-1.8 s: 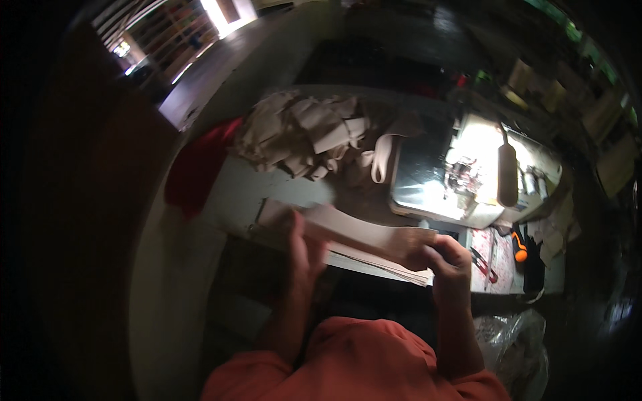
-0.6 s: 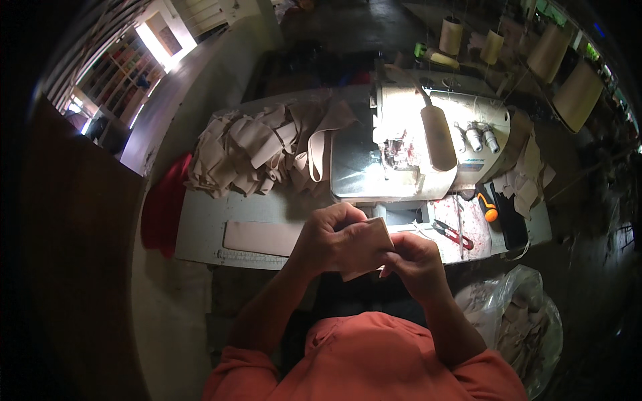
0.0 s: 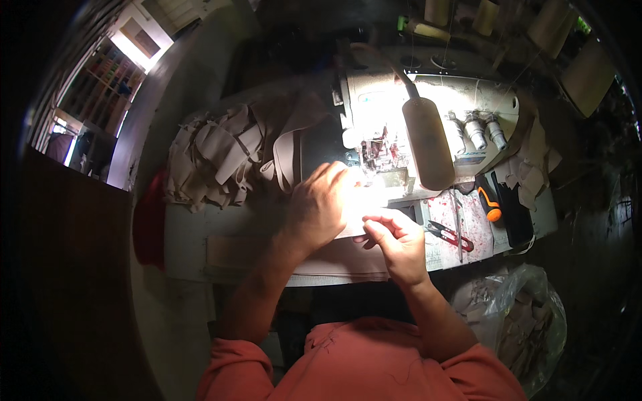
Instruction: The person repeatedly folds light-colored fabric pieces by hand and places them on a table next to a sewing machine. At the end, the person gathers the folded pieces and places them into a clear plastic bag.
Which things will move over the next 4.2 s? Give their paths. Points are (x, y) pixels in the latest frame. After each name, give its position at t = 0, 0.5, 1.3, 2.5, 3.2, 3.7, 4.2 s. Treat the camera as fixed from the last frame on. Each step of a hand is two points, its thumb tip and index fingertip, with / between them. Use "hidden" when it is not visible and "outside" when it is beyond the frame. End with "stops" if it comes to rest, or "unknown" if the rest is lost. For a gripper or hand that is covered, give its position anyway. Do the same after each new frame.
beige fabric strip: (353, 213) (331, 176) (281, 154) stops
beige fabric strip: (311, 259) (311, 259) (311, 259) (291, 249) (298, 249) (311, 266) (344, 273)
left hand: (352, 193)/(353, 184) (346, 187)/(349, 171) (266, 195)/(267, 188) (368, 237)/(370, 233) (219, 251)/(232, 229) (367, 281)/(345, 239) (341, 250)/(336, 251)
right hand: (369, 227)/(366, 216) (368, 215)/(360, 205) (453, 297)/(454, 292) (390, 232)/(389, 238) (366, 251)/(361, 246) (364, 261)/(354, 256) (360, 281)/(355, 277)

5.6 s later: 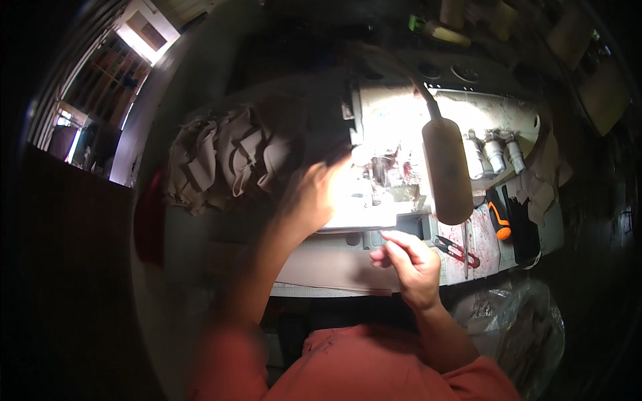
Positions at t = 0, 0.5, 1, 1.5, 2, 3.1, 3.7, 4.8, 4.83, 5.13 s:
beige fabric strip: (306, 180) (289, 164) (289, 164) (289, 164) (289, 164) (289, 164) (289, 164) hidden hidden hidden
beige fabric strip: (311, 267) (311, 267) (288, 260) (282, 274) (322, 279) (362, 231) (354, 218) (277, 176) stops
left hand: (342, 185)/(347, 166) (316, 219)/(315, 207) (385, 258)/(379, 252) (341, 315)/(356, 297) (299, 285)/(289, 257) (371, 210)/(371, 202) (357, 197)/(360, 188) (236, 142)/(234, 130) (235, 147)/(233, 136) (383, 261)/(373, 254)
right hand: (390, 246)/(382, 235) (384, 290)/(380, 280) (379, 298)/(380, 285) (379, 274)/(378, 271) (380, 269)/(366, 269) (380, 242)/(381, 230) (378, 231)/(372, 219) (404, 258)/(398, 253) (410, 260)/(404, 253) (426, 271)/(419, 264)

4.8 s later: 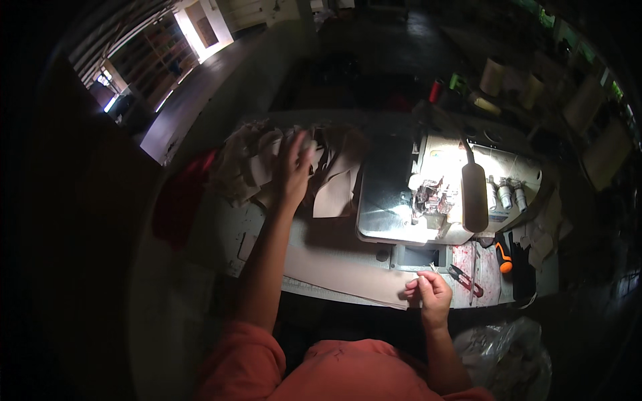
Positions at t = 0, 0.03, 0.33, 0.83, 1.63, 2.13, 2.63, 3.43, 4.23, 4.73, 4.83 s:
beige fabric strip: (323, 271) (323, 271) (323, 271) (325, 270) (334, 283) (384, 291) (396, 244) (357, 201) (348, 186) stops
beige fabric strip: hidden hidden hidden hidden (345, 275) (345, 275) (345, 275) (345, 275) (345, 275) (345, 275) (331, 274)
left hand: (309, 150)/(307, 140) (308, 154)/(307, 145) (404, 279)/(397, 272) (402, 276)/(398, 271) (378, 294)/(370, 258) (387, 274)/(387, 269) (402, 235)/(404, 226) (387, 210)/(390, 200) (403, 279)/(397, 272) stops
right hand: (422, 280)/(417, 275) (427, 281)/(422, 276) (439, 293)/(434, 287) (407, 284)/(410, 278) (402, 276)/(389, 278) (393, 300)/(390, 292) (405, 261)/(407, 253) (418, 263)/(413, 254) (393, 316)/(398, 307) (420, 286)/(423, 279) (415, 284)/(418, 277)

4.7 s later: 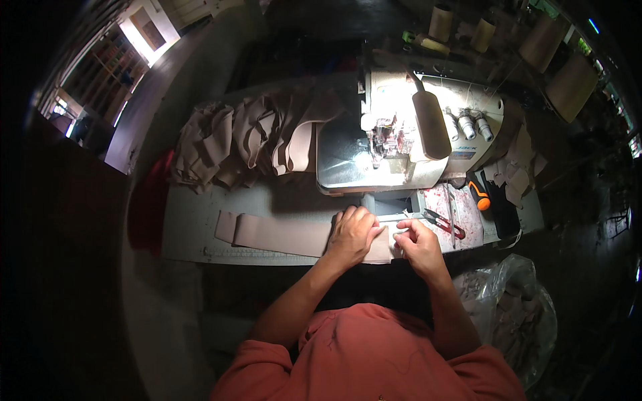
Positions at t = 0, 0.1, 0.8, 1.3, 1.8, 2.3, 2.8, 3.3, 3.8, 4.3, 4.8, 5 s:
beige fabric strip: (299, 237) (297, 238) (280, 230) (353, 250) (348, 233) (358, 194) (333, 160) (302, 152) stops
beige fabric strip: hidden hidden hidden (284, 230) (284, 230) (284, 230) (284, 230) (323, 232) (294, 235) (269, 240) (270, 235) (264, 230)
left hand: (378, 229)/(372, 227) (376, 227)/(371, 225) (198, 217)/(204, 197) (369, 247)/(361, 205) (357, 202)/(351, 202) (358, 176)/(361, 165) (349, 173)/(355, 156) (270, 145)/(268, 134) (226, 218)/(220, 213) (286, 234)/(306, 217) (188, 221)/(195, 209) (184, 221)/(192, 206)
right hand: (396, 237)/(398, 230) (391, 236)/(392, 228) (394, 221)/(387, 220) (374, 246)/(367, 240) (370, 232)/(366, 228) (374, 204)/(370, 194) (380, 202)/(373, 194) (390, 237)/(397, 236) (390, 234)/(398, 231) (366, 235)/(367, 212) (396, 229)/(392, 225) (398, 232)/(392, 225)

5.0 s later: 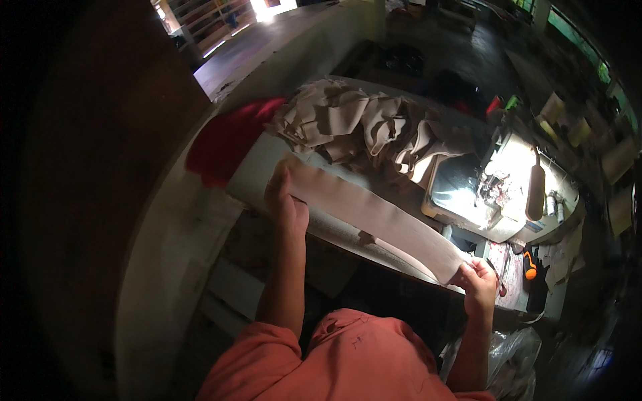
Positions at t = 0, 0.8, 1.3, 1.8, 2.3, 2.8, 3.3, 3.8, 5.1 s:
beige fabric strip: (371, 214) (435, 264) (454, 224) (450, 213) (415, 177) (418, 163) (433, 145) (436, 143) (406, 129)
beige fabric strip: (386, 248) (386, 248) (386, 248) (386, 248) (386, 248) (386, 248) (386, 248) (386, 248) (399, 222)
red thread snips: (498, 280) (498, 280) (498, 280) (498, 280) (498, 280) (498, 280) (469, 240) (476, 189) (496, 277)
left hand: (286, 169)/(296, 160) (440, 253)/(438, 246) (459, 212)/(459, 206) (460, 201)/(465, 196) (446, 188)/(457, 174) (365, 164)/(367, 155) (466, 162)/(469, 150) (466, 160)/(470, 153) (318, 194)/(317, 188)
right hand: (465, 266)/(460, 259) (446, 270)/(442, 264) (457, 239)/(456, 235) (461, 229)/(458, 219) (471, 255)/(467, 247) (447, 269)/(455, 267) (465, 237)/(470, 230) (475, 194)/(474, 189) (467, 270)/(469, 266)

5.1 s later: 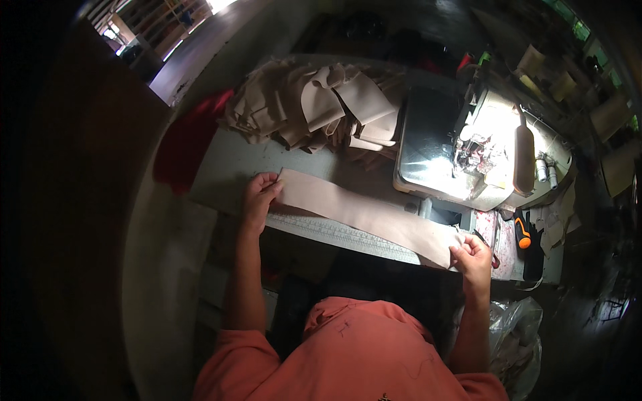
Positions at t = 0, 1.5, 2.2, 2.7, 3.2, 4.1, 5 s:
beige fabric strip: (363, 213) (421, 242) (419, 227) (435, 197) (422, 163) (393, 133) (390, 119)
left hand: (282, 184)/(281, 176) (422, 232)/(419, 231) (433, 200)/(428, 197) (438, 181)/(444, 174) (433, 185)/(439, 175) (413, 139)/(414, 134) (379, 297)/(381, 290)
right hand: (454, 246)/(457, 242) (425, 256)/(430, 229) (445, 228)/(436, 229) (444, 213)/(444, 200) (443, 204)/(439, 192) (492, 261)/(490, 255) (522, 306)/(524, 295)

